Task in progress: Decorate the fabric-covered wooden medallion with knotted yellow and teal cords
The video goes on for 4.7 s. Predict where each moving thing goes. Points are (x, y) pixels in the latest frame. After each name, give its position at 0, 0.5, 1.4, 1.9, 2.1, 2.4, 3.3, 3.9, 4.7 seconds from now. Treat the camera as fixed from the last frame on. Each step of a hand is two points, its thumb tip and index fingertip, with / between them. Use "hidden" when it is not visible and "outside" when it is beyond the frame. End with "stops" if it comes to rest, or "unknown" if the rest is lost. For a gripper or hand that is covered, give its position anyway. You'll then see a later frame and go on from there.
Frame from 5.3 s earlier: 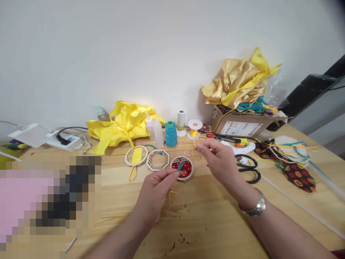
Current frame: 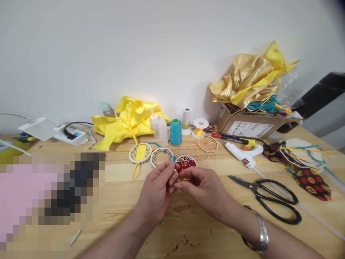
black scissors: (263, 194) (263, 194) (263, 194) (263, 194) (263, 194) (261, 191) (218, 164) (212, 183) (211, 183)
teal and yellow knotted cord: (178, 178) (185, 176) (189, 176) (186, 170) (182, 168) (182, 167) (175, 162) (181, 165) (184, 167)
left hand: (177, 163)/(179, 168) (160, 156)/(158, 149) (188, 178)/(193, 182) (187, 173)/(187, 184) (185, 170)/(186, 178) (184, 169)/(185, 173) (177, 163)/(179, 165) (182, 167)/(183, 170) (186, 170)/(188, 174)
right hand: (177, 184)/(173, 183) (192, 169)/(194, 177) (193, 167)/(198, 177) (208, 158)/(211, 169) (244, 178)/(244, 186) (271, 200)/(256, 192) (205, 167)/(209, 172) (200, 195)/(211, 191) (200, 192)/(208, 195)

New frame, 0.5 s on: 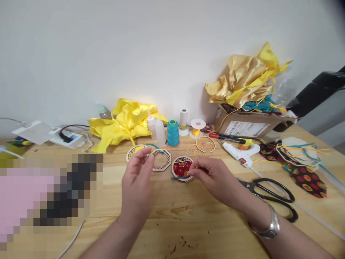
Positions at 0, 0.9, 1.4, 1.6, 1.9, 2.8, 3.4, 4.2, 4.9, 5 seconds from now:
black scissors: (262, 193) (262, 193) (262, 193) (262, 193) (258, 190) (213, 165) (208, 184) stops
teal and yellow knotted cord: (182, 177) (186, 177) (183, 171) (179, 169) (178, 168) (171, 163) (177, 167) (181, 168) stops
left hand: (156, 158)/(154, 151) (185, 180)/(190, 184) (184, 174)/(183, 186) (182, 171)/(182, 180) (180, 171)/(182, 174) (174, 164)/(176, 166) (179, 168)/(180, 172) (182, 172)/(185, 175) stops
right hand: (189, 170)/(190, 178) (190, 168)/(195, 178) (204, 159)/(208, 170) (240, 178)/(241, 186) (268, 199)/(253, 191) (201, 168)/(206, 172) (197, 196)/(208, 191) (197, 194)/(205, 196) stops

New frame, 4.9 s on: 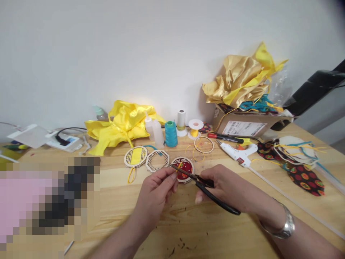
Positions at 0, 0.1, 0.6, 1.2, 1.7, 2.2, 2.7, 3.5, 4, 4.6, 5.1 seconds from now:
black scissors: (203, 185) (203, 185) (203, 184) (212, 189) (245, 198) (244, 188) stops
teal and yellow knotted cord: (178, 170) (178, 170) (176, 169) (158, 170) (154, 174) (155, 173) (155, 174) (157, 174) (157, 174) (161, 176) (172, 172)
left hand: (178, 173)/(181, 177) (178, 173)/(181, 177) (177, 173)/(180, 176) (162, 161)/(164, 160) (157, 159)/(157, 160) (159, 161)/(161, 162) (159, 161)/(162, 162) (160, 161)/(162, 163) (161, 162)/(163, 163) (167, 164)/(168, 168) (176, 171)/(178, 178)
right hand: (196, 193)/(201, 198) (195, 194)/(201, 197) (196, 191)/(201, 197) (215, 198)/(219, 192) (256, 201)/(248, 203) (187, 167)/(186, 172) (180, 168)/(181, 171) (187, 165)/(186, 169) (188, 168)/(185, 171) (186, 166)/(185, 168) (181, 170)/(183, 171)

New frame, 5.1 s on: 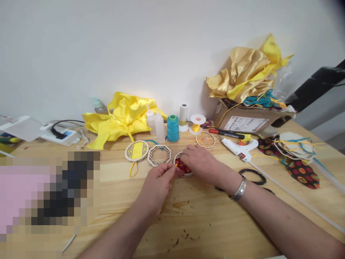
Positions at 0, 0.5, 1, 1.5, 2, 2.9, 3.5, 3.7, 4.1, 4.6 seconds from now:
black scissors: (249, 181) (249, 181) (242, 187) (217, 156) (234, 167) stops
teal and yellow knotted cord: (175, 166) (174, 165) (173, 163) (174, 163) (183, 172) (170, 160) (167, 160) (166, 160) (167, 161) (161, 175)
left hand: (179, 165)/(181, 172) (179, 167)/(182, 172) (175, 162)/(180, 166) (177, 164)/(182, 167) (185, 174)/(189, 179) (171, 161)/(177, 162) unknown
right hand: (184, 164)/(185, 165) (199, 187)/(196, 195) (254, 190)/(242, 186) (219, 170)/(218, 175) (206, 163)/(206, 169) (191, 84)/(190, 84) (194, 164)/(193, 149) (189, 179)/(188, 151) (187, 178)/(189, 148) (185, 172)/(188, 149)

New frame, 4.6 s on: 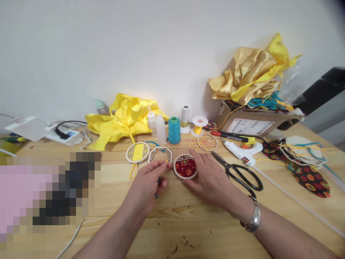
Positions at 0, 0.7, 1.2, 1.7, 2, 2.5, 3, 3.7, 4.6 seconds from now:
teal and yellow knotted cord: (161, 178) (161, 176) (163, 176) (165, 170) (168, 165) (167, 178) (167, 176) (169, 175) (172, 168)
red fabric-covered wooden medallion: (185, 167) (187, 166) (185, 167) (184, 168) (188, 172) (193, 176) (193, 177) (193, 174) (196, 174)
left hand: (170, 161)/(171, 165) (170, 161)/(169, 164) (176, 161)/(173, 165) (179, 164)/(175, 164) (181, 166)/(176, 165) (179, 173)/(176, 171) (179, 173)/(176, 170) (182, 168)/(181, 159) (172, 161)/(171, 149)
right hand: (186, 175)/(189, 152) (187, 175)/(193, 146) (185, 179)/(194, 147) (185, 181)/(194, 148) (196, 161)/(191, 166) (202, 164)/(206, 170) (204, 165)/(207, 171) (200, 160)/(203, 168) (201, 160)/(205, 168)

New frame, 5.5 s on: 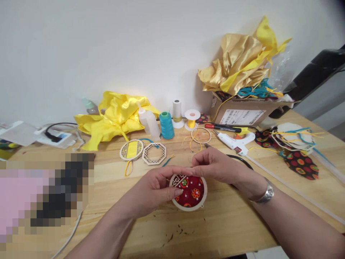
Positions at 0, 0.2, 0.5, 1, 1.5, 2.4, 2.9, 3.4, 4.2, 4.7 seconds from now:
red fabric-covered wooden medallion: (188, 191) (188, 191) (185, 181) (173, 163) (172, 161) (177, 161) (174, 161) (171, 159) (177, 165) (172, 160)
left hand: (184, 191)/(192, 173) (184, 190)/(191, 177) (182, 181)/(189, 165) (172, 165)/(172, 148) (170, 163)/(170, 147) (175, 169)/(182, 153) (172, 165)/(173, 148) (170, 160)/(166, 145) (177, 168)/(177, 151) (172, 161)/(168, 147)
right hand: (188, 172)/(194, 178) (188, 171)/(195, 178) (189, 157)/(194, 171) (189, 151)/(190, 157) (190, 192)/(207, 200) (182, 168)/(180, 171) (184, 171)/(185, 177) (177, 205)/(172, 215) (187, 170)/(183, 171) (181, 252)/(186, 249)

